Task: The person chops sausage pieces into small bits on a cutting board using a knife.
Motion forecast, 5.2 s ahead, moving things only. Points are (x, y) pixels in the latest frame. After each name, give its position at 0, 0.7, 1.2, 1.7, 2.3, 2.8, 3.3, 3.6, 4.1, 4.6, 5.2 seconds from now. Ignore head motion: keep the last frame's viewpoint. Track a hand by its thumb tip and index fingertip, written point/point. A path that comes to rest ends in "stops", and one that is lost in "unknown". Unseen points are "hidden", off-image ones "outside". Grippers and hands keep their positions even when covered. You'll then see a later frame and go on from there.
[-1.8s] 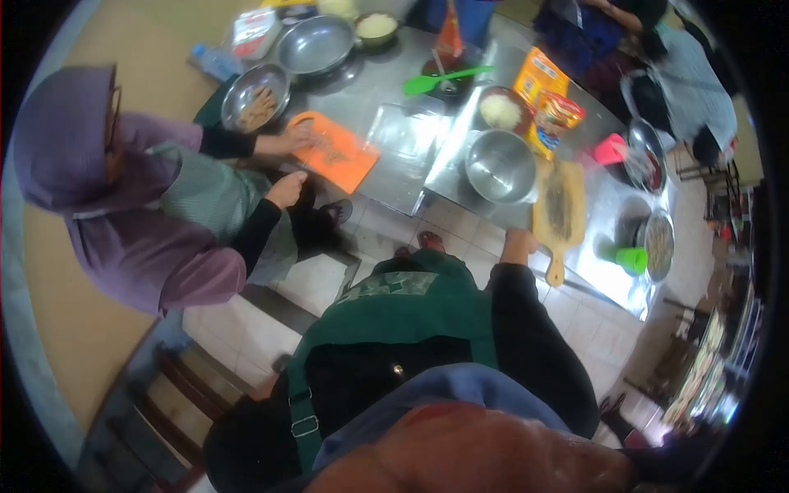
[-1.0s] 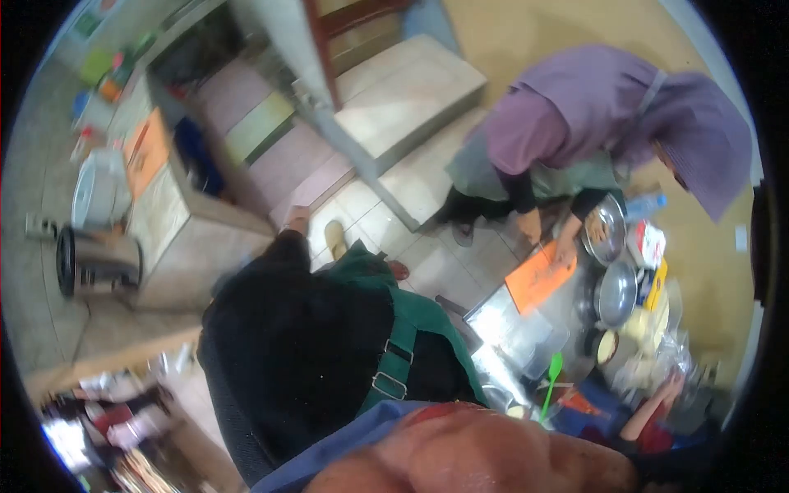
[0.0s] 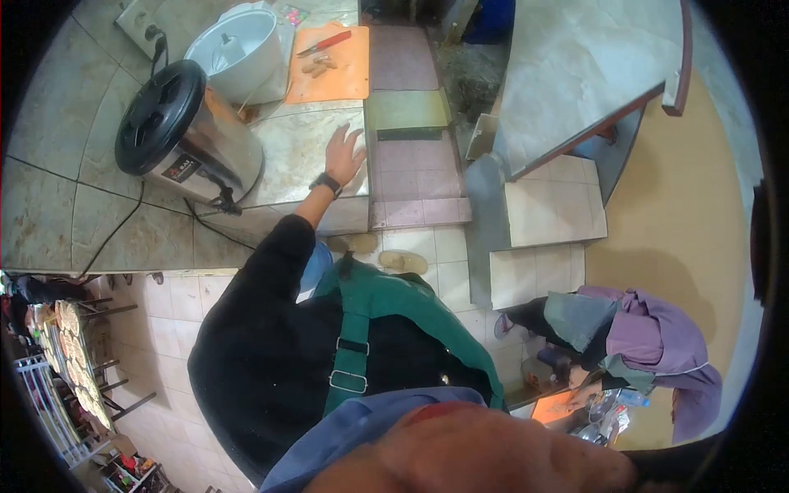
red-handled knife: (325, 43) (325, 43) (325, 43) (321, 98) (318, 98) (328, 101) (334, 112) (341, 112) (337, 106) (318, 116) (319, 124)
orange plastic cutting board: (328, 64) (328, 68) (333, 109) (331, 122) (322, 128) stops
short sausage piece: hidden (323, 130) (323, 130) (323, 130) (322, 137) (319, 141) (321, 141) (321, 147) (316, 147) (304, 147) (304, 145)
short sausage piece: hidden (322, 108) (322, 108) (322, 108) (322, 108) (322, 108) (322, 108) (322, 108) (313, 106) (300, 109) (300, 109)
short sausage piece: hidden (330, 116) (330, 116) (330, 116) (330, 116) (330, 116) (330, 116) (330, 116) (318, 114) (306, 122) (306, 122)
left hand: (364, 150)/(360, 129) (368, 98)/(353, 82) (381, 146)/(363, 126) (370, 154)/(355, 138) (328, 126)/(312, 133) (324, 127)/(314, 135) (328, 127)/(315, 138) (323, 135)/(312, 146) (321, 135)/(311, 143) (303, 139)/(296, 146) (303, 139)/(298, 144)
right hand: (479, 338)/(477, 340) (507, 241)/(504, 246) (445, 150)/(441, 147) (343, 88)/(331, 76) (343, 88)/(326, 80) (340, 89)/(338, 97) (350, 102)/(341, 110) (357, 101)/(345, 105) (355, 94)/(344, 97) (334, 103)/(329, 106) (337, 115)/(316, 116)

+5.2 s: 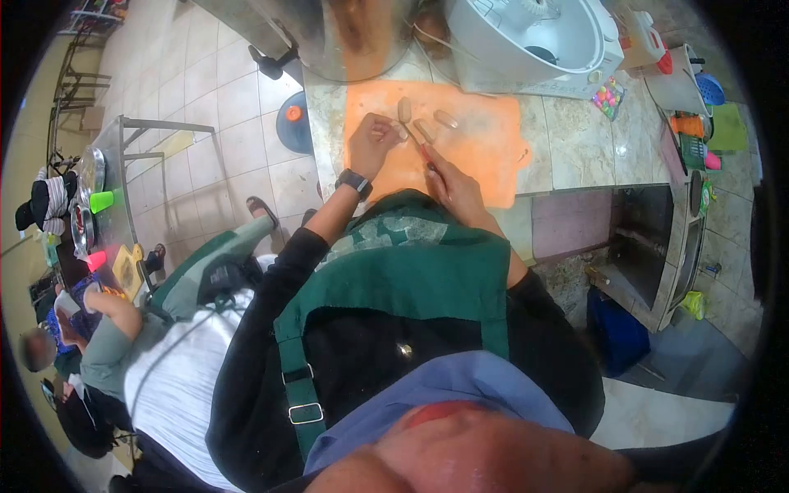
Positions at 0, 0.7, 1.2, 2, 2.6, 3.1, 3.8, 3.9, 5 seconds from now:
red-handled knife: (422, 148) (416, 148) (412, 142) (428, 153) (415, 145) (412, 143) (424, 158) (431, 165) (414, 146)
right hand: (431, 174)/(429, 146) (430, 175)/(424, 146) (429, 170)/(418, 140) (447, 188)/(441, 161) (430, 172)/(424, 143) (428, 173)/(417, 142) (443, 193)/(435, 163) (447, 198)/(440, 169) (427, 173)/(421, 144)

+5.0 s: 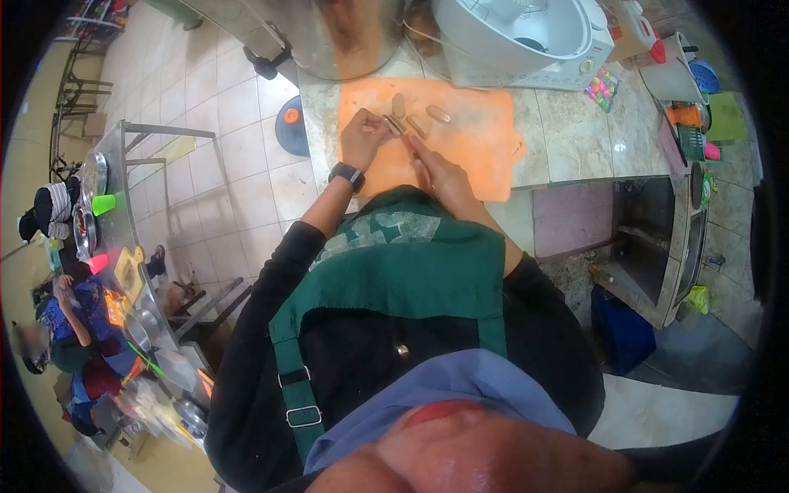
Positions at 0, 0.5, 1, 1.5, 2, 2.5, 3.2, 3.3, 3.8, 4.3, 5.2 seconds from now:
red-handled knife: (407, 141) (412, 144) (407, 141) (405, 140) (400, 139) (398, 138) (422, 160) (424, 162) (450, 150) stops
left hand: (386, 123)/(381, 122) (384, 123)/(381, 122) (383, 124)/(380, 123) (384, 123)/(380, 123) (384, 124)/(380, 122) (383, 124)/(379, 119) (384, 123)/(383, 115) (384, 124)/(383, 116) (400, 135)/(384, 117) (390, 140)/(384, 119) (393, 137)/(396, 124)
right hand: (420, 167)/(413, 139) (427, 172)/(421, 143) (417, 167)/(412, 141) (417, 167)/(411, 139) (412, 163)/(405, 133) (407, 165)/(404, 134) (436, 190)/(432, 162) (439, 190)/(434, 162) (462, 180)/(461, 152) stops

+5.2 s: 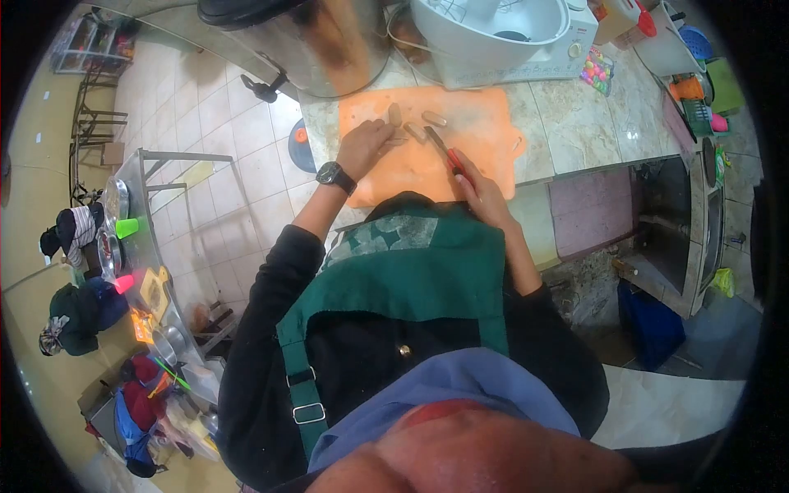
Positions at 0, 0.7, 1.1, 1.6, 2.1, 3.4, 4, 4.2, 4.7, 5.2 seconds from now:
red-handled knife: (448, 152) (445, 152) (413, 158) (399, 157) (398, 159) (397, 160) (393, 159) (395, 159) (404, 162) (395, 162)
short sausage piece: (394, 136) (371, 149) (364, 151) (379, 148) stops
left hand: (392, 146)/(394, 133) (379, 157)/(376, 143) (373, 156)/(362, 143) (377, 149)/(366, 143) stops
right hand: (459, 179)/(456, 152) (456, 178)/(453, 151) (429, 180)/(421, 154) (418, 179)/(406, 157) (416, 183)/(403, 158) (420, 183)/(404, 158) (417, 186)/(399, 157) (424, 191)/(404, 160) (425, 189)/(413, 164) (415, 185)/(401, 160)

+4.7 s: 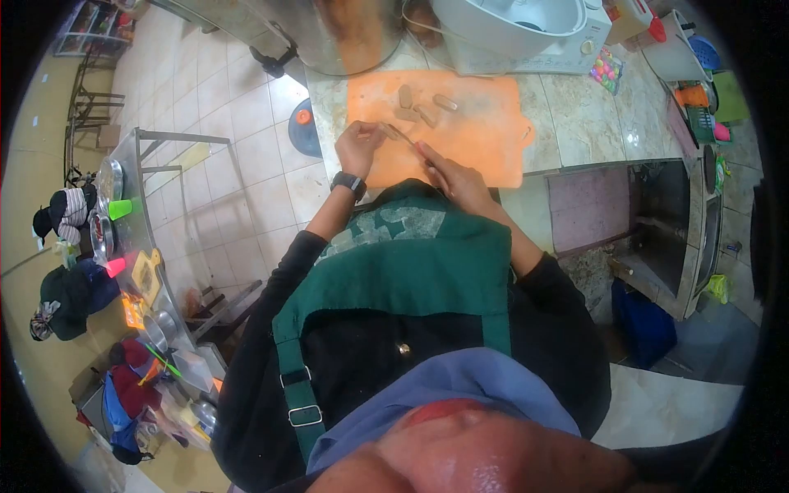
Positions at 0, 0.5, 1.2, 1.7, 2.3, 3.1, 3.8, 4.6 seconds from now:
red-handled knife: (413, 144) (403, 143) (419, 153) (436, 151) (459, 132) (435, 139) (399, 149) (411, 158)
short sausage piece: (388, 131) (386, 130) (389, 130) (390, 130) (405, 116) (373, 143) (380, 139) (380, 138)
left hand: (379, 129)/(376, 128) (379, 128)/(376, 129) (381, 128)/(376, 131) (383, 130)/(378, 129) (410, 117)/(405, 107) (386, 147)/(379, 140) (379, 138)/(372, 138) (377, 141)/(371, 138)
right hand: (432, 173)/(422, 146) (423, 169)/(410, 142) (440, 181)/(427, 154) (456, 180)/(447, 152) (469, 162)/(470, 134) (449, 167)/(445, 138) (415, 174)/(404, 147) (430, 185)/(419, 158)

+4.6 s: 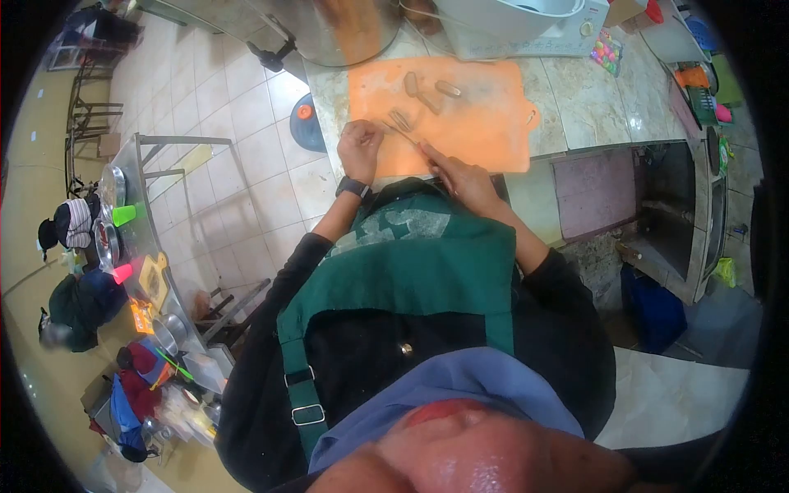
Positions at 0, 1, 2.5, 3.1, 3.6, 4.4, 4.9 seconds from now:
red-handled knife: (417, 145) (418, 148) (433, 138) (450, 125) (452, 124) (434, 130) (428, 133)
left hand: (381, 130)/(375, 128) (381, 131)/(376, 129) (383, 132)/(380, 118) (423, 126)/(406, 104) (410, 126)/(408, 112) (401, 135)/(395, 116) (401, 135)/(393, 125)
right hand: (437, 172)/(424, 145) (439, 174)/(425, 146) (454, 166)/(445, 139) (466, 152)/(461, 124) (465, 150)/(462, 122) (451, 153)/(441, 128) (451, 158)/(438, 134)

